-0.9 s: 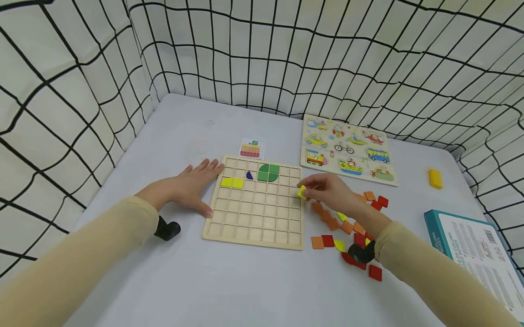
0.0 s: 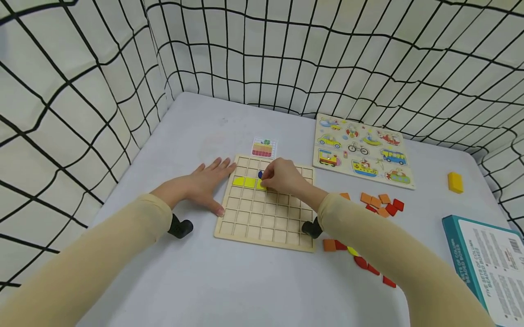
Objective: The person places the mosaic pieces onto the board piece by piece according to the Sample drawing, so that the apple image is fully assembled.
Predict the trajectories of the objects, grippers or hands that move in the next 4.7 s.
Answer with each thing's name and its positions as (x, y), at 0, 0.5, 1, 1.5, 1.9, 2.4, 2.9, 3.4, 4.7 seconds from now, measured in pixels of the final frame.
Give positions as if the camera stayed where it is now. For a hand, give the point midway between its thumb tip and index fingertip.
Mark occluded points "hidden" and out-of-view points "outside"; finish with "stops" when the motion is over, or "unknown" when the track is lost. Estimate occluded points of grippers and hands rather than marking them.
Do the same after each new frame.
yellow quarter-circle tile: (353, 251) (353, 251) (353, 251) (353, 251) (353, 246) (339, 207) (302, 182) (276, 184) (274, 187)
right hand: (251, 183) (252, 184) (311, 189) (342, 238) (339, 247) (323, 208) (292, 181) (269, 182) (285, 180)

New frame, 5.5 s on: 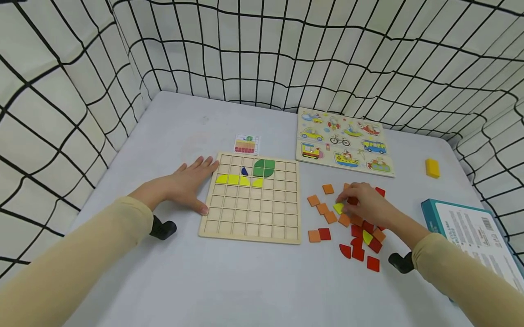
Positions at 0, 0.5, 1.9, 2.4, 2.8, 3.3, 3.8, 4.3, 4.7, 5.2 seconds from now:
yellow square tile: (338, 208) (332, 200) (268, 184) stops
yellow quarter-circle tile: (367, 237) (367, 237) (367, 237) (367, 237) (367, 237) (367, 234) (369, 233) (337, 192) (297, 183) (281, 185)
right hand: (328, 206) (323, 198) (264, 181) (318, 190) (351, 227) (352, 237) (352, 236) (320, 192) (285, 180) (270, 183)

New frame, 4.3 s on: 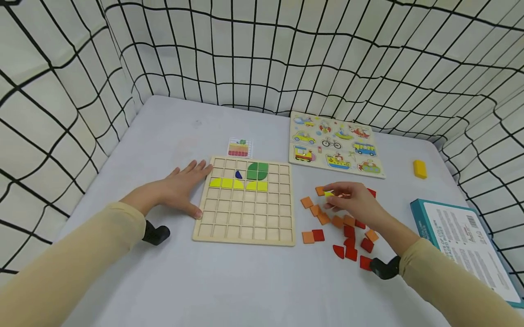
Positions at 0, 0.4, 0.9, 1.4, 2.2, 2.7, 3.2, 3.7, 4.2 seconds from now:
yellow quarter-circle tile: (329, 193) (290, 185) (275, 187) stops
orange square tile: (307, 203) (307, 203) (307, 203) (307, 203) (307, 203) (307, 203) (307, 199) (276, 198) (274, 198)
right hand: (313, 194) (279, 182) (264, 185) (263, 187) (290, 190) (295, 204) (297, 198) (270, 196) (265, 197)

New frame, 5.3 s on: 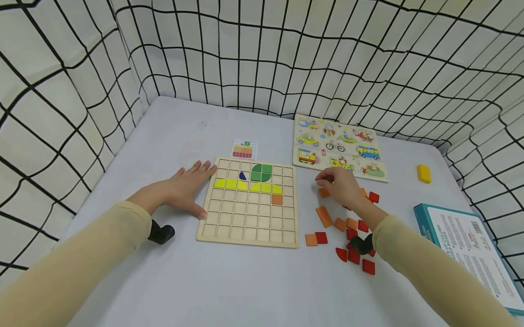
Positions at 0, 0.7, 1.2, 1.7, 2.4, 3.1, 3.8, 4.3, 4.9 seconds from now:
orange square tile: (324, 193) (327, 193) (303, 197) (278, 210) stops
right hand: (306, 182) (316, 193) (295, 196) (270, 206) (267, 211) (285, 203) (311, 214) (312, 214) (310, 204)

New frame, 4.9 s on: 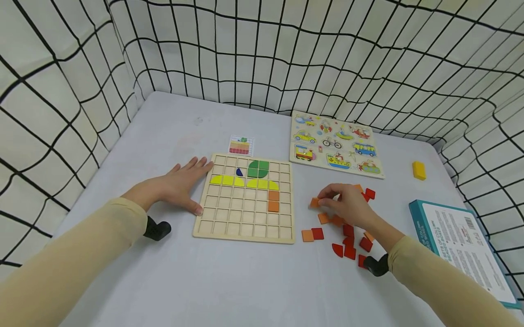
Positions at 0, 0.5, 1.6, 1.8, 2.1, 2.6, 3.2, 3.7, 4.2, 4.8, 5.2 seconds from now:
orange square tile: (314, 203) (268, 193) (261, 194) stops
orange square tile: (323, 218) (323, 218) (323, 218) (323, 218) (323, 218) (323, 218) (322, 218) (324, 218) (298, 206) (261, 206) (261, 206)
right hand: (306, 200) (264, 191) (254, 194) (252, 192) (248, 194) (262, 193) (312, 215) (313, 217) (290, 205) (254, 202) (252, 204)

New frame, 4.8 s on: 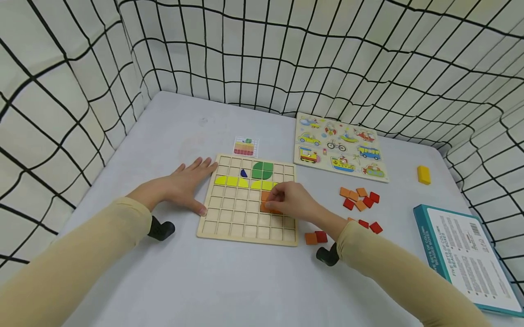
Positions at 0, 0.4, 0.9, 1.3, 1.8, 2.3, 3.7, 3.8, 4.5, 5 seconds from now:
orange square tile: (345, 192) (345, 192) (345, 192) (345, 192) (345, 192) (344, 191) (255, 194) stops
right hand: (258, 203) (256, 206) (257, 212) (264, 206) (326, 187) (331, 191) (247, 190) (246, 191) (244, 194) (285, 185)

